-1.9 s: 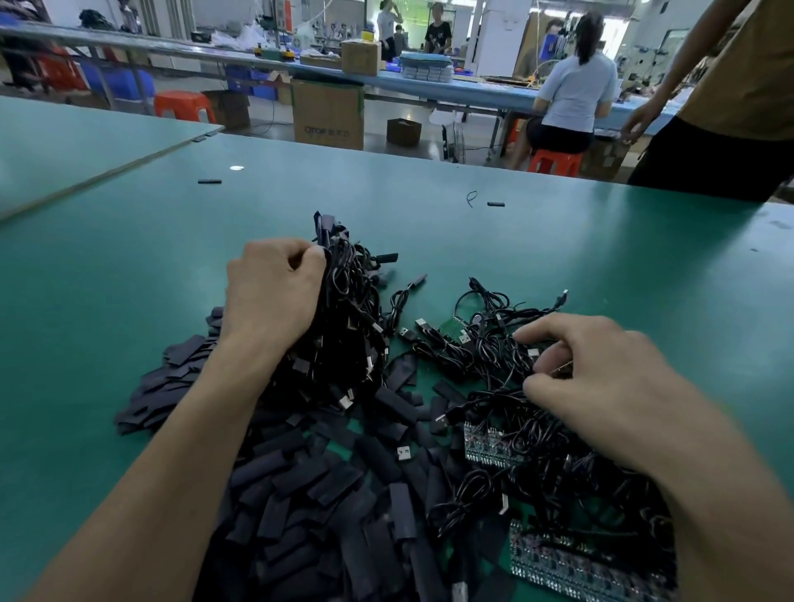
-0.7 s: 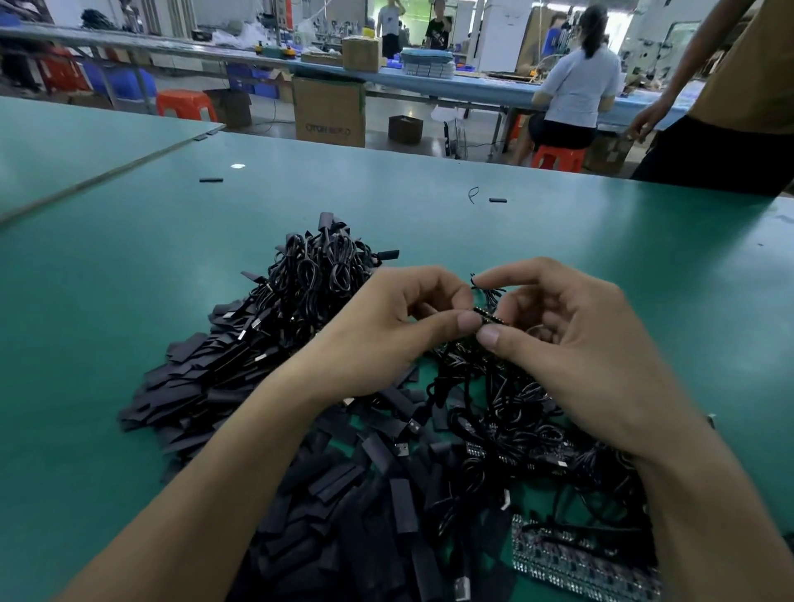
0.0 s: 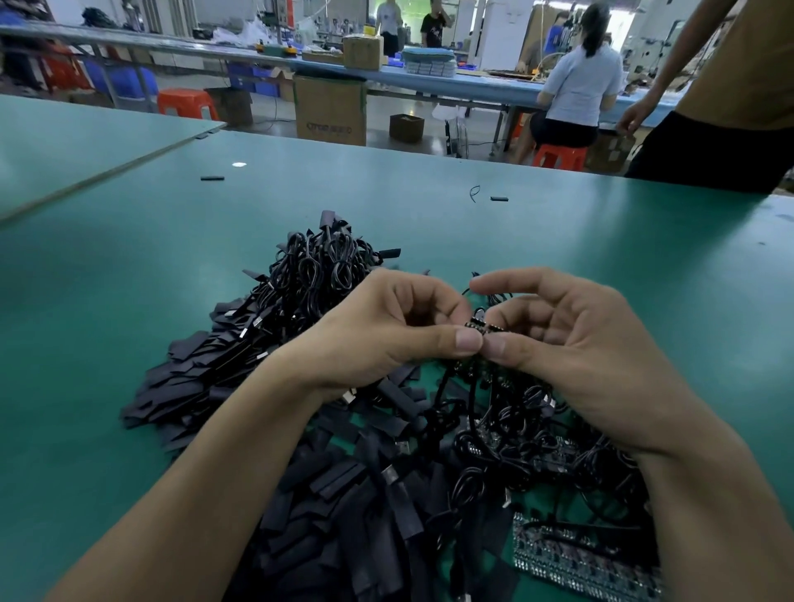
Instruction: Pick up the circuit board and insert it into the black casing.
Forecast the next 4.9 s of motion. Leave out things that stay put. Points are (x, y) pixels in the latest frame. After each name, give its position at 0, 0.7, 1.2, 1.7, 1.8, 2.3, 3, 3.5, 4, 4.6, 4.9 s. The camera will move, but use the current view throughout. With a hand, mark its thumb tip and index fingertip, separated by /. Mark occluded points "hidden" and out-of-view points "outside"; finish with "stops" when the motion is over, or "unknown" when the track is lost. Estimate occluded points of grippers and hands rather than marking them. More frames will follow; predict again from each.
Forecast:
small circuit board with black cable: (474, 324) (460, 275) (404, 218) (402, 222) (397, 219) (368, 199) (382, 192) (404, 200) (419, 223) (449, 254) (456, 268)
black sleeve casing: hidden hidden hidden hidden hidden hidden hidden (390, 336) (468, 302) (486, 301) (506, 287)
short strip of circuit boards with cables: (495, 330) (534, 325) hidden hidden hidden (484, 374) (484, 374) hidden hidden hidden hidden
left hand: (478, 345)/(469, 343) (470, 291)/(474, 297) (415, 222)/(412, 236) (408, 224)/(410, 240) (404, 222)/(403, 238) (359, 218)/(378, 180) (376, 204)/(380, 191) (385, 203)/(404, 189) (397, 237)/(413, 208) (427, 267)/(436, 258) (432, 278)/(443, 269)
right hand: (484, 348)/(471, 289) (524, 308)/(531, 261) (563, 336)/(540, 335) (465, 362)/(412, 340) (433, 371)/(394, 354) (394, 407)/(350, 400) (337, 446)/(344, 451) (403, 353)/(412, 354) (461, 305)/(453, 286) (462, 305)/(471, 289) (484, 296)/(498, 260)

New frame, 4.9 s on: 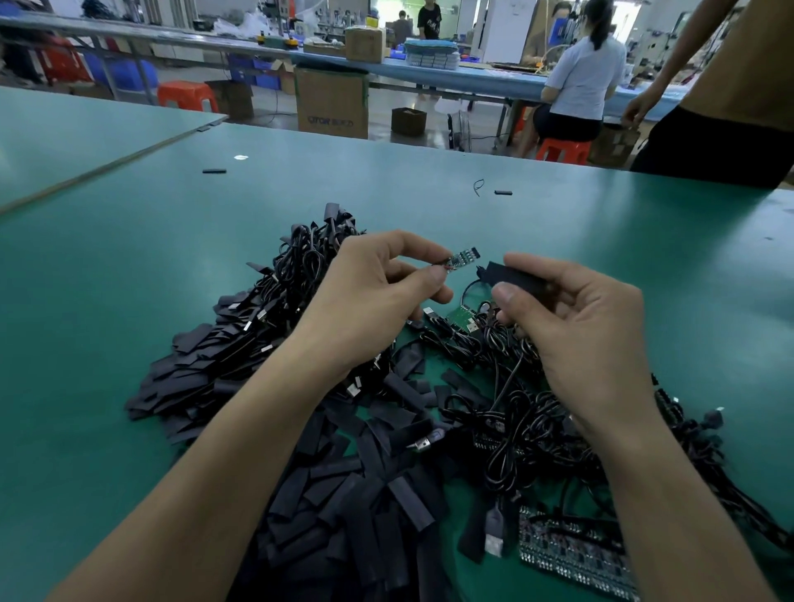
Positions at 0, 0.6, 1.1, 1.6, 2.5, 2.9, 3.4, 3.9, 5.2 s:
small circuit board with black cable: (463, 259) (472, 275) (474, 278) (470, 303) (473, 293) hidden hidden hidden hidden
black sleeve casing: (514, 279) (524, 287) (519, 286) (505, 309) (500, 298) (502, 288) (489, 268) (508, 274) (340, 215)
left hand: (439, 270)/(450, 260) (446, 282)/(457, 276) (448, 287)/(461, 281) (457, 304)/(449, 293) (455, 295)/(445, 318) (456, 303)/(458, 321) (454, 288)/(460, 308) (489, 310)/(480, 316) (402, 255)/(391, 230)
right hand: (492, 288)/(506, 251) (501, 280)/(511, 258) (493, 289)/(506, 256) (478, 310)/(477, 285) (488, 294)/(489, 276) (485, 289)/(502, 245) (489, 275)/(514, 222) (514, 265)/(527, 242) (500, 388)/(478, 311)

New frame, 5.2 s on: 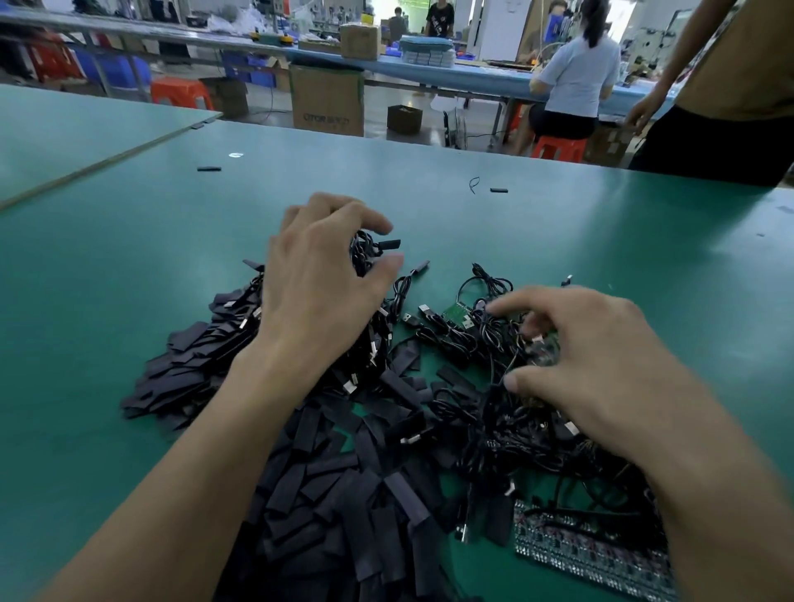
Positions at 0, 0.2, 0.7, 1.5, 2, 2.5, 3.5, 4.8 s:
black sleeve casing: (336, 210) (314, 203) stops
small circuit board with black cable: hidden (494, 312) (472, 297) (443, 241) (431, 224) (421, 217) (423, 223) (450, 247)
short strip of circuit boards with cables: hidden (512, 328) (495, 303) (526, 296) (501, 305) (478, 313) stops
left hand: (398, 252)/(386, 227) (486, 325)/(483, 306) (476, 316)/(460, 307) (452, 261)/(452, 270) (434, 232)/(437, 231) (425, 221)/(425, 224) (417, 243)/(432, 220) (422, 256)/(433, 253)
right hand: (495, 383)/(474, 307) (463, 359)/(458, 250) (480, 310)/(483, 252) (535, 282)/(521, 251) (568, 340)/(531, 294) (434, 388)/(407, 376) (426, 418)/(432, 409) (416, 434)/(418, 403)

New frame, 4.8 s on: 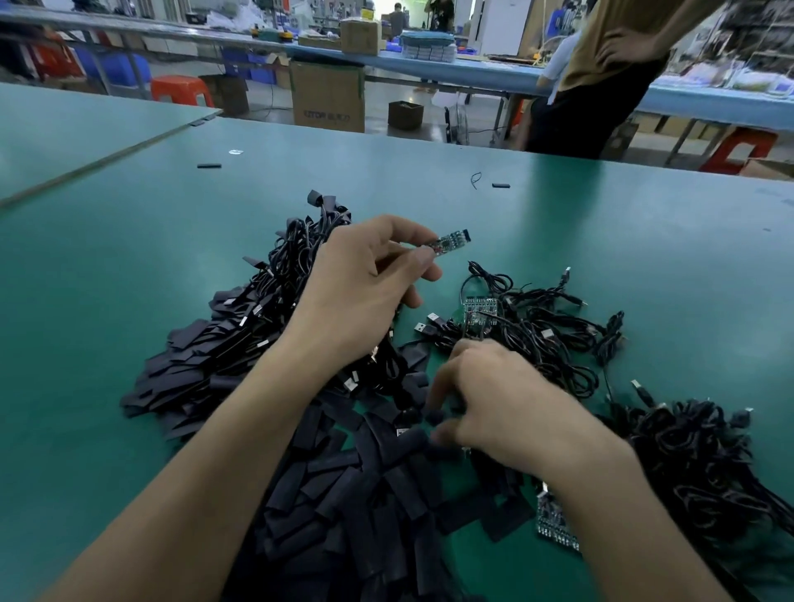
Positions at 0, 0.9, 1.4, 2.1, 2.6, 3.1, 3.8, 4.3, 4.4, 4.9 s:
small circuit board with black cable: (452, 242) (464, 261) (474, 268) (476, 270) (480, 277) (474, 290) (474, 284) (479, 284) (476, 282) hidden
black sleeve casing: hidden (526, 269) (529, 277) (525, 279) (528, 283) (520, 301) (519, 295) (513, 292) (519, 293) (510, 300)
left hand: (423, 252)/(434, 248) (438, 266)/(444, 264) (446, 270)/(451, 271) (451, 272)/(455, 278) (454, 278)/(461, 280) (451, 282)/(459, 280) (456, 278)/(459, 280) (465, 283)/(458, 293) (459, 281)/(454, 298) (464, 297)/(462, 316)
right hand: (418, 431)/(420, 400) (497, 267)/(501, 239) (493, 277)/(503, 249) (488, 283)/(503, 244) (495, 289)/(508, 255) (489, 318)/(492, 272) (485, 300)/(494, 272) (480, 300)/(486, 266) (482, 296)/(492, 264) (475, 303)/(480, 269)

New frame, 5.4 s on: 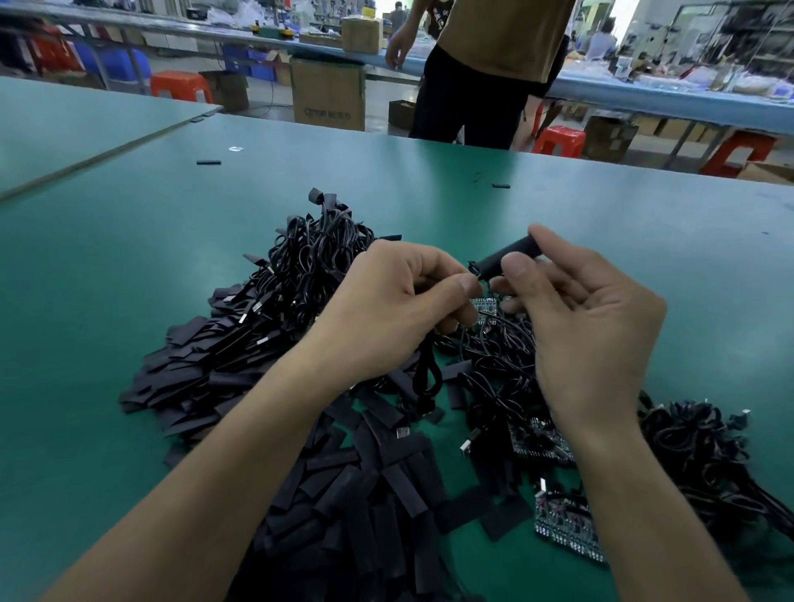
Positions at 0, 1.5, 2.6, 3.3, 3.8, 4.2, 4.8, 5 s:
black sleeve casing: (507, 257) (325, 192) stops
small circuit board with black cable: (470, 310) (470, 310) (456, 275) (475, 275) (415, 203) (400, 174) (402, 194) (418, 202)
short strip of circuit boards with cables: (485, 308) (485, 308) (483, 274) (508, 275) (561, 280) (567, 318) (573, 353) (573, 353)
left hand: (466, 282)/(471, 299) (349, 219)/(304, 173) (462, 284)/(447, 277) (480, 282)/(468, 292) (426, 220)/(436, 232) (394, 174)/(418, 174) (390, 208)/(394, 168) (402, 210)/(421, 196)
right hand: (508, 255)/(539, 215) (474, 350)/(481, 336) (488, 269)/(510, 254) (501, 276)/(485, 278) (557, 246)/(556, 261) (547, 355)/(529, 312) (438, 373)/(457, 373) (443, 376)/(467, 380)

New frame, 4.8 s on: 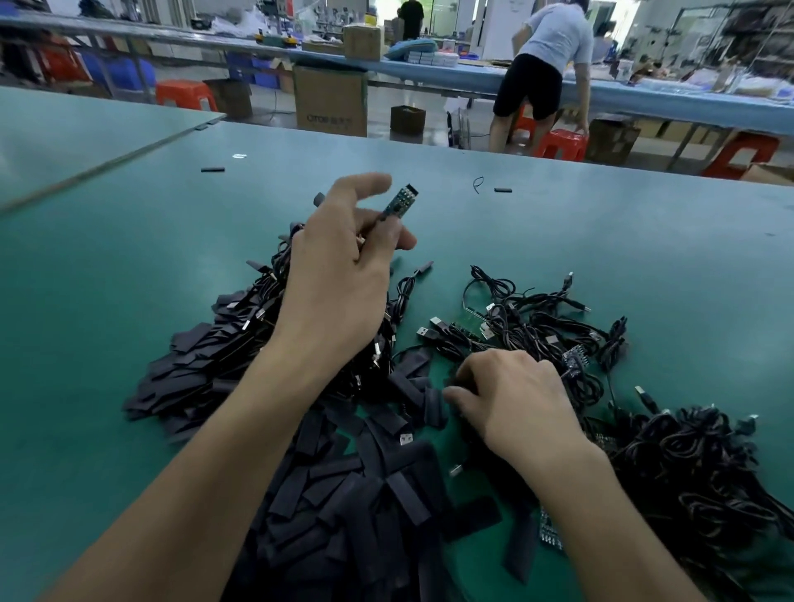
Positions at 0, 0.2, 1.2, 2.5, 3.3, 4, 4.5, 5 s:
small circuit board with black cable: (401, 202) (416, 210) (434, 236) (396, 196) (443, 250) (476, 265) (481, 268) (484, 267)
black sleeve casing: hidden hidden hidden hidden (512, 267) (531, 271) stops
left hand: (389, 216)/(393, 177) (401, 218)/(419, 204) (425, 240)/(438, 232) (384, 203)/(396, 188) (432, 254)/(445, 246) (460, 268)/(476, 260) (462, 270)/(477, 266) (464, 271)/(478, 272)
right hand: (439, 380)/(458, 379) (444, 383)/(469, 387) (459, 320)/(465, 327) (300, 431)/(316, 393) (512, 266)/(502, 241) (500, 272)/(520, 249) (500, 275)/(516, 253) (507, 273)/(513, 255)

